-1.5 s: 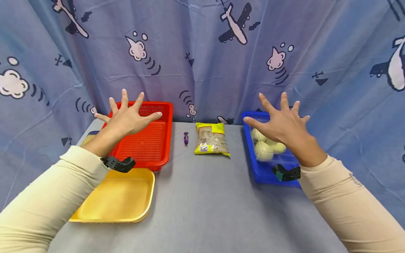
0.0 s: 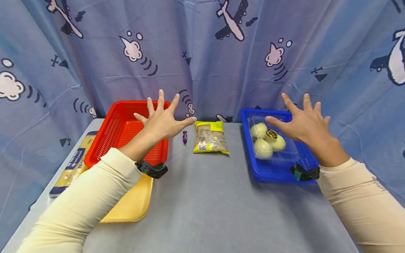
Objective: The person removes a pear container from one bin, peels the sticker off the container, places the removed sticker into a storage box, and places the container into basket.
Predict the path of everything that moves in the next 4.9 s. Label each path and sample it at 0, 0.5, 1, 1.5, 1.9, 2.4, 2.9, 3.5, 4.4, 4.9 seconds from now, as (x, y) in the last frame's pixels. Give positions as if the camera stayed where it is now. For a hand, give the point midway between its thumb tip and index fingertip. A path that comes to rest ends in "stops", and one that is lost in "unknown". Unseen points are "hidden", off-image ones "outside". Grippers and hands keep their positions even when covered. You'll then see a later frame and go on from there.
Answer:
left hand: (194, 105) (211, 111) (225, 119) (239, 129) (248, 135) (255, 143) (262, 150) unknown

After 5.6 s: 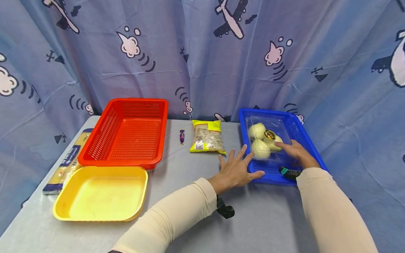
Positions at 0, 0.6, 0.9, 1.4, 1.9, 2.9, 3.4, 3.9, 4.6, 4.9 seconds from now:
clear plastic pear container: (270, 138) (269, 138) (269, 138) (272, 136) (279, 134) (280, 129) (278, 126) (277, 124) (269, 121) (264, 121)
round black and yellow sticker: (270, 134) (268, 134) (268, 133) (272, 131) (279, 127) (280, 122) (279, 118) (279, 115) (270, 112) (265, 112)
right hand: (290, 141) (285, 144) (286, 141) (293, 138) (300, 136) (305, 131) (305, 127) (304, 125) (298, 122) (294, 123)

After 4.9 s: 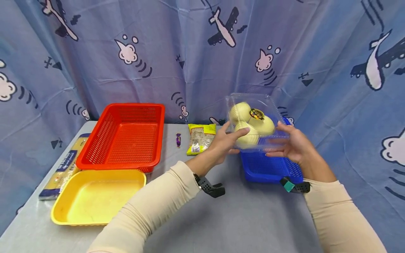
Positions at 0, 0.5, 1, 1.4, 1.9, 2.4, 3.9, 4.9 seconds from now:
clear plastic pear container: (256, 122) (246, 123) (233, 129) (225, 135) (219, 140) (213, 146) (201, 163) (199, 170)
round black and yellow sticker: (257, 114) (247, 115) (234, 121) (226, 128) (220, 133) (214, 139) (201, 156) (199, 164)
left hand: (245, 123) (235, 125) (222, 131) (214, 138) (207, 144) (201, 150) (189, 169) (187, 177)
right hand: (283, 124) (275, 128) (261, 135) (254, 142) (247, 147) (241, 152) (226, 170) (223, 177)

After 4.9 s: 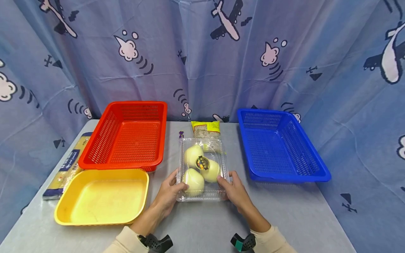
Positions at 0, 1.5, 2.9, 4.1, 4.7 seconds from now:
right hand: (227, 177) (232, 168) (211, 153) (204, 157) (203, 159)

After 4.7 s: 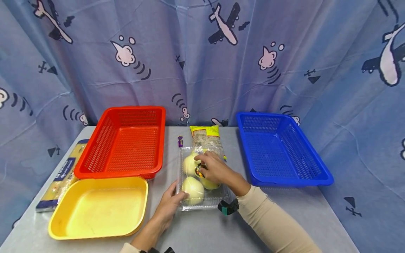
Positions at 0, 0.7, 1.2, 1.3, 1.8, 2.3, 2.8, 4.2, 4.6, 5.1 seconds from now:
round black and yellow sticker: (200, 171) (202, 171) (202, 168) (202, 166) (204, 164) (205, 161) (208, 160) stops
left hand: (192, 185) (193, 186) (191, 186) (191, 186) (192, 186) (192, 186) (188, 185) (174, 175) (161, 176) (146, 175)
right hand: (203, 164) (205, 165) (209, 161) (211, 160) (215, 160) (217, 158) (219, 157) stops

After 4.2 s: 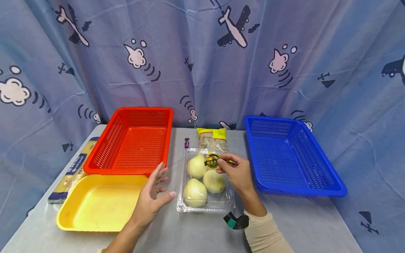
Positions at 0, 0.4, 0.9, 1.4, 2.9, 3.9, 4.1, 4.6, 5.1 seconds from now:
left hand: (176, 176) (163, 176) (149, 174) (133, 174) (92, 177) (79, 188) (77, 191) (77, 196) (82, 199)

